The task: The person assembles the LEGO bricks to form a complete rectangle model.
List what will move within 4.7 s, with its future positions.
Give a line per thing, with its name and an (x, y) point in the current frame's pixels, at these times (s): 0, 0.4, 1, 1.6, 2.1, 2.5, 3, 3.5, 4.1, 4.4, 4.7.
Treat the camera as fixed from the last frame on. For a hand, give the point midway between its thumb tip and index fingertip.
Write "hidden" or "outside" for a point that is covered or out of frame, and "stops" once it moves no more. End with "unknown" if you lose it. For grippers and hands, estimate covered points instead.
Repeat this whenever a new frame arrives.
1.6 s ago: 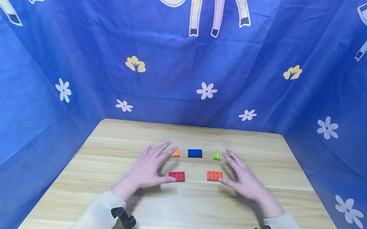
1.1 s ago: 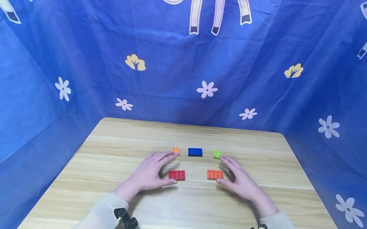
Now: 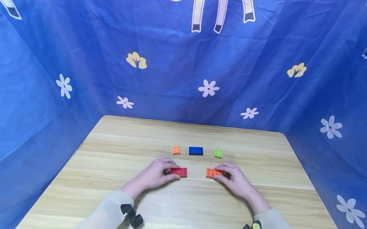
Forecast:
red 2x4 LEGO brick: (179, 172) (182, 171) stops
orange 2x4 LEGO brick: (213, 173) (210, 172) (205, 170) (202, 171) stops
blue 2x4 LEGO brick: (196, 151) (196, 151) (196, 151) (196, 151) (196, 151) (196, 151) (195, 151) (196, 151) (196, 158) (195, 162) (195, 165)
left hand: (169, 174) (172, 172) (174, 171) stops
right hand: (206, 174) (202, 173) (197, 171) (194, 171) (194, 168) (195, 152) (189, 151) (188, 152) (188, 159) (188, 163) (188, 167)

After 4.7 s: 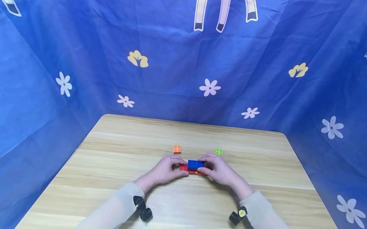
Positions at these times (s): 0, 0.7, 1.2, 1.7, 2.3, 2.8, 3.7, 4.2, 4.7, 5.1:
lime green 2x2 LEGO brick: (219, 152) (219, 152) (219, 152) (219, 152) (219, 153) (219, 154) (212, 165) (208, 168) stops
right hand: (189, 166) (188, 169) (188, 170) (193, 165) (208, 153) (208, 154) (200, 165) (197, 168) stops

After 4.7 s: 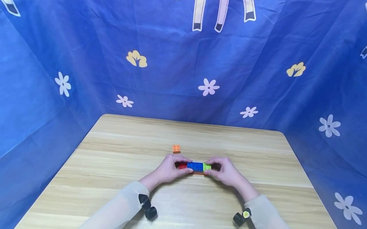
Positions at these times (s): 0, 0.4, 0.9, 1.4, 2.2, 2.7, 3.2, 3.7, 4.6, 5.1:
small orange 2x2 LEGO brick: (177, 149) (177, 149) (177, 149) (177, 149) (177, 149) (180, 152) (183, 160) (183, 164) stops
left hand: (182, 167) (182, 167) (174, 152) (168, 146) (169, 149) (172, 152) (175, 161) (175, 165) (176, 167) (176, 169)

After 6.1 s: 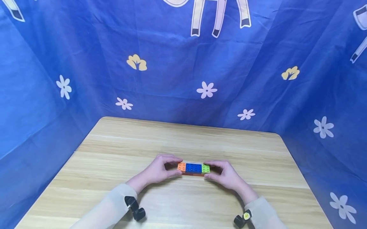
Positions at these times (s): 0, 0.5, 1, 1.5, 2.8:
red 2x4 LEGO brick: (187, 174) (186, 173) (185, 171) (186, 169) (186, 163)
orange 2x4 LEGO brick: (200, 174) (200, 174) (201, 171) (201, 170) (201, 165)
blue 2x4 LEGO brick: (194, 168) (194, 167) (194, 164) (194, 163) (194, 159)
lime green 2x2 LEGO brick: (206, 169) (206, 168) (205, 165) (205, 164) (205, 160)
small orange 2x2 LEGO brick: (182, 167) (182, 166) (182, 164) (182, 163) (182, 158)
right hand: (196, 171) (196, 169) (195, 169) (196, 167) (196, 163)

